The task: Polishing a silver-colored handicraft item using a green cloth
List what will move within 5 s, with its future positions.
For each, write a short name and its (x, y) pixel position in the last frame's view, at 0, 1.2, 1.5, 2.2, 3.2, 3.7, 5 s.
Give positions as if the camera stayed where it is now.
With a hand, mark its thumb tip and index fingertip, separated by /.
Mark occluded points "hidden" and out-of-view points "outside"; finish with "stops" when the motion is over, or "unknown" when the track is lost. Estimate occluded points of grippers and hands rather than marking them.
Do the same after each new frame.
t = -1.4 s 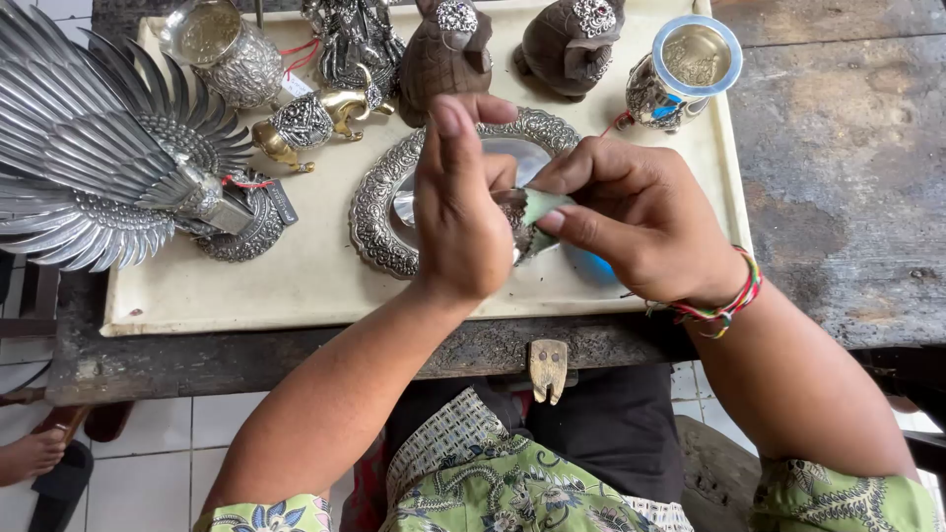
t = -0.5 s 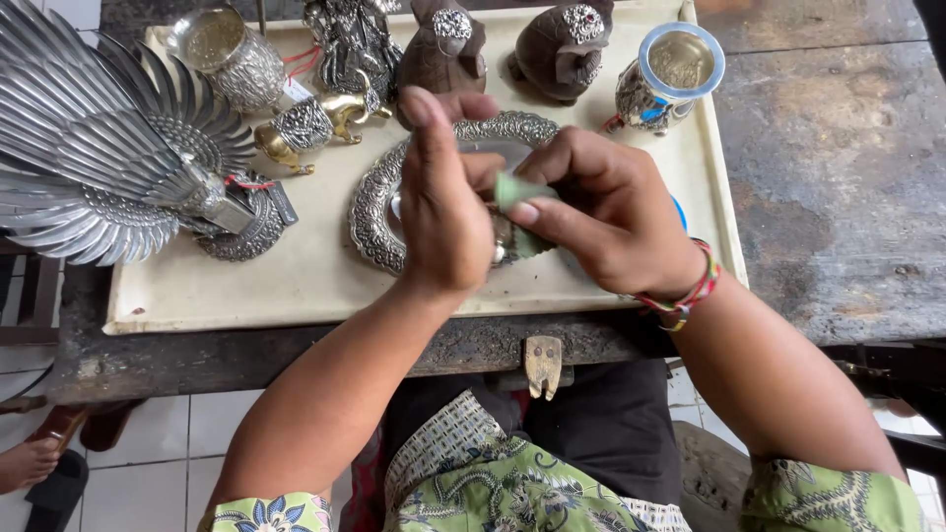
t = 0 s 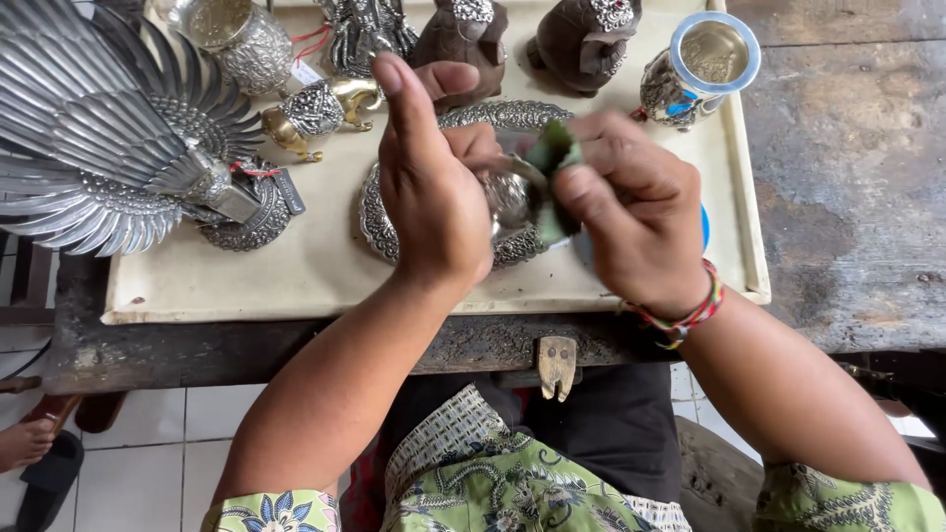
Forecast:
ornate round silver lid: (508, 197) (548, 162) (558, 181) (545, 195) (621, 147) (576, 138) (594, 156)
green polishing cloth: (553, 177) (613, 179) (683, 128) (602, 173) (670, 147) (635, 128) (664, 132)
left hand: (381, 77)/(480, 94) (553, 170)/(527, 76) (571, 186)/(545, 78) (569, 204)/(555, 77) (596, 207)/(589, 164) (544, 165)/(552, 180) (577, 180)/(589, 187)
right hand: (566, 174)/(549, 182) (629, 159)/(645, 97) (739, 111)/(776, 52) (616, 170)/(613, 153) (701, 102)/(705, 134) (628, 163)/(636, 127) (683, 123)/(681, 145)

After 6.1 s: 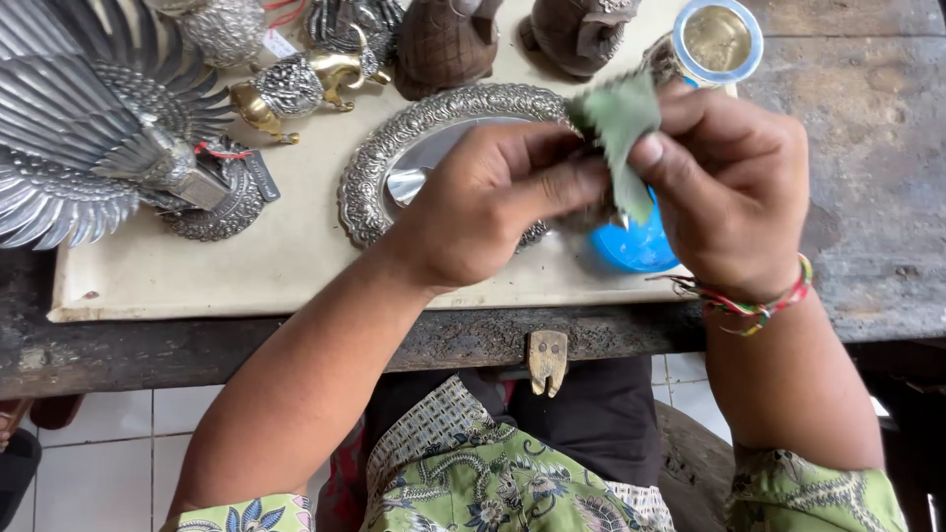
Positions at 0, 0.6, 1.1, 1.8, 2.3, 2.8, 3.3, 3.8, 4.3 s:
ornate round silver lid: (596, 199) (583, 150) (599, 122) (596, 130) (592, 79) (524, 99) (527, 99) (528, 161) (493, 217)
green polishing cloth: (621, 136) (649, 122) (672, 110) (656, 132) (648, 95) (555, 134) (565, 115) (571, 117) (521, 228)
left hand: (601, 181)/(616, 192) (562, 126)/(593, 125) (587, 159)/(589, 132) (578, 144)/(569, 160) (557, 59)/(537, 121) outside/(490, 103) (495, 2)/(485, 126) (516, 36)/(524, 149) (457, 155)/(471, 230)
right hand: (638, 142)/(635, 144) (648, 147)/(643, 152) (672, 122)/(647, 99) (657, 137)/(640, 132) (651, 91)/(641, 95) (556, 134)/(564, 119) (569, 102)/(577, 137) (573, 110)/(568, 144) (520, 204)/(522, 218)

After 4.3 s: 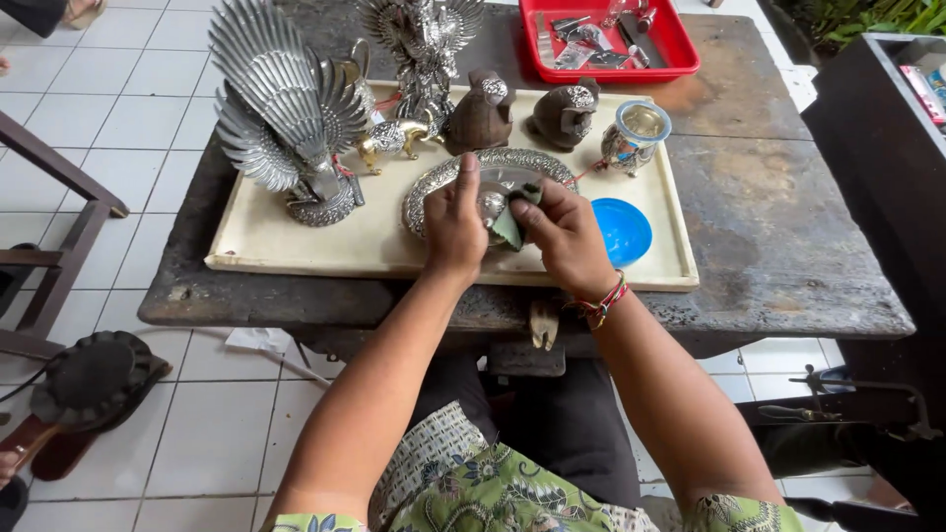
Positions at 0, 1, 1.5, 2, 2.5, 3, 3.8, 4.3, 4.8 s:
ornate round silver lid: (495, 202) (497, 240) (499, 247) (500, 239) (501, 238) (502, 245) (500, 236) (503, 244) (499, 237)
left hand: (473, 160)/(481, 214) (476, 175)/(496, 229) (475, 180)/(503, 232) (475, 176)/(497, 229) (475, 181)/(496, 234) (481, 187)/(513, 236) (473, 181)/(499, 234) (479, 184)/(502, 238) (476, 177)/(497, 221)
right hand: (513, 200)/(515, 210) (510, 202)/(517, 226) (506, 211)/(511, 229) (514, 219)/(527, 232) (510, 216)/(519, 228) (504, 214)/(516, 231) (503, 210)/(513, 222) (506, 206)/(516, 223) (510, 215)/(526, 213)

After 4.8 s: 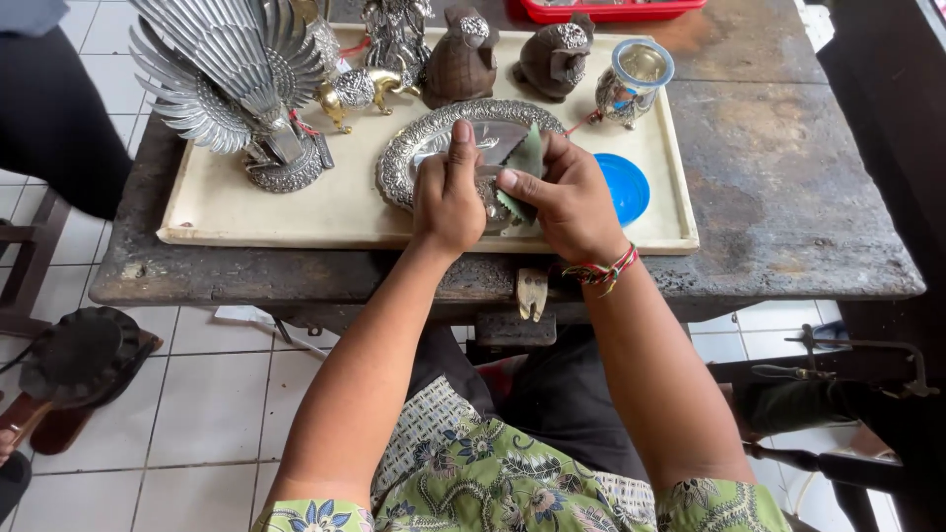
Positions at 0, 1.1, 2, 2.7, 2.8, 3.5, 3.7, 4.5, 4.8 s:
ornate round silver lid: (491, 197) (475, 184) (480, 192) (481, 190) (483, 190) (485, 194) (505, 215) (491, 198) (484, 199)
green polishing cloth: (522, 171) (501, 192) (505, 198) (504, 194) (508, 196) (501, 183) (504, 191) stops
left hand: (465, 128)/(488, 180) (442, 120)/(456, 189) (451, 133)/(462, 196) (453, 127)/(461, 192) (458, 128)/(463, 191) (455, 133)/(474, 197) (486, 150)/(497, 146) (466, 142)/(488, 173) (451, 130)/(455, 192)
right hand: (502, 172)/(520, 171) (500, 178)/(494, 188) (504, 182)/(514, 193) (505, 175)/(513, 193) (505, 180)/(525, 194) (502, 173)/(517, 197) (498, 165)/(539, 194) (504, 179)/(526, 198) (507, 188)/(514, 191)

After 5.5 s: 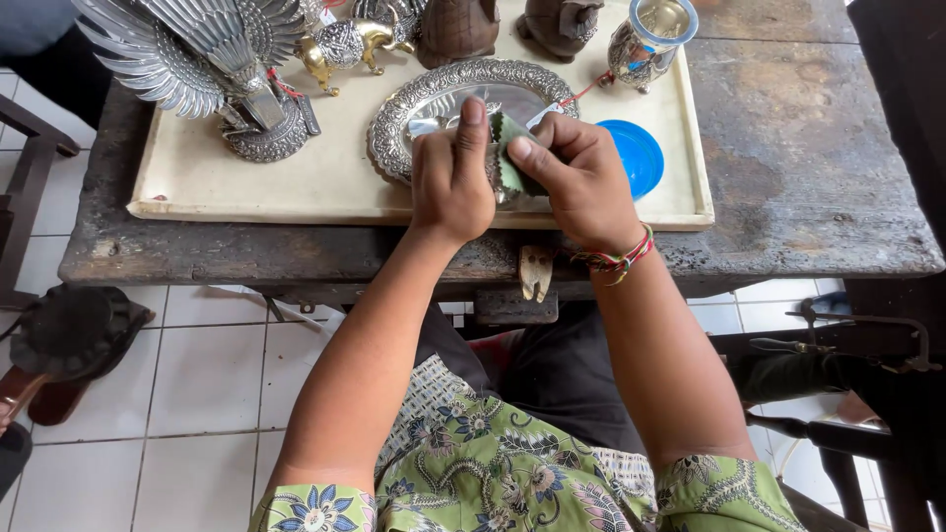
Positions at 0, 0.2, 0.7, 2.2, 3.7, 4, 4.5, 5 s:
ornate round silver lid: (500, 170) (493, 160) (485, 122) (524, 127) (537, 146) (544, 159) (548, 151) (567, 105)
green polishing cloth: (513, 152) (526, 131) (535, 106) (507, 162) (516, 177) (511, 181) (526, 166) (546, 119)
left hand: (476, 107)/(469, 177) (452, 96)/(463, 170) (463, 102)/(470, 140) (538, 132)/(523, 151) (551, 154)/(527, 175) (548, 171)/(524, 182) (572, 142)/(543, 165) (569, 86)/(544, 111)
right hand: (512, 144)/(541, 171) (550, 119)/(554, 166) (563, 118)/(530, 126) (545, 123)/(543, 104) (551, 92)/(540, 98) (572, 84)/(552, 95) (580, 51)/(547, 71) outside/(568, 22)

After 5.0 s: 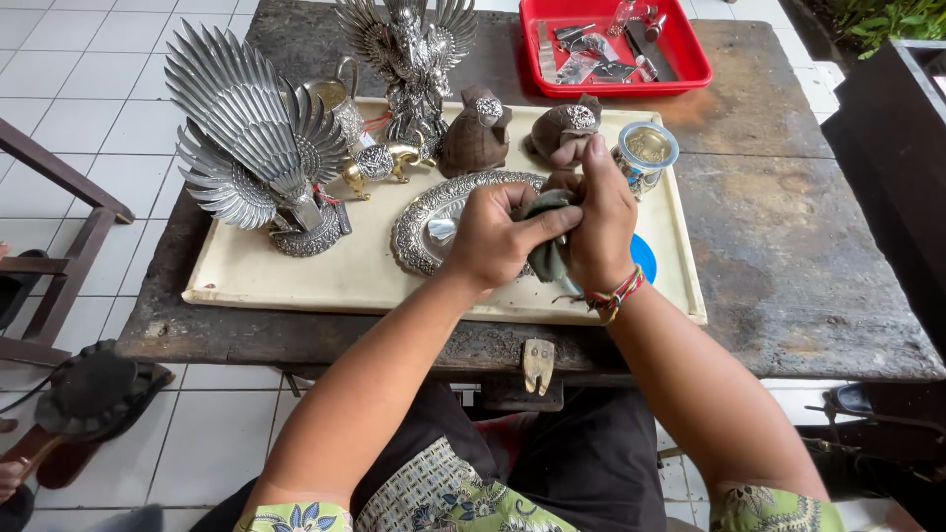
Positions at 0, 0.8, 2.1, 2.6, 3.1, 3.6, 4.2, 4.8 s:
ornate round silver lid: (565, 222) (560, 247) hidden (544, 258) (543, 255) (543, 248) (543, 240) (540, 239)
green polishing cloth: (547, 233) (542, 256) (531, 253) (532, 255) (527, 261) (524, 259) (524, 256) (520, 273)
left hand: (565, 209)/(545, 226) (561, 238)/(542, 259) (558, 230)/(534, 261) (551, 231)/(532, 254) (553, 231)/(529, 249) (548, 235)/(533, 246) (547, 228)/(530, 242) (558, 244)/(545, 254)
right hand: (604, 142)/(565, 157) (615, 167)/(562, 189) (584, 182)/(533, 189) (595, 178)/(544, 184) (591, 181)/(540, 186) (590, 175)/(543, 179) (596, 175)/(543, 179) (605, 177)/(549, 179)

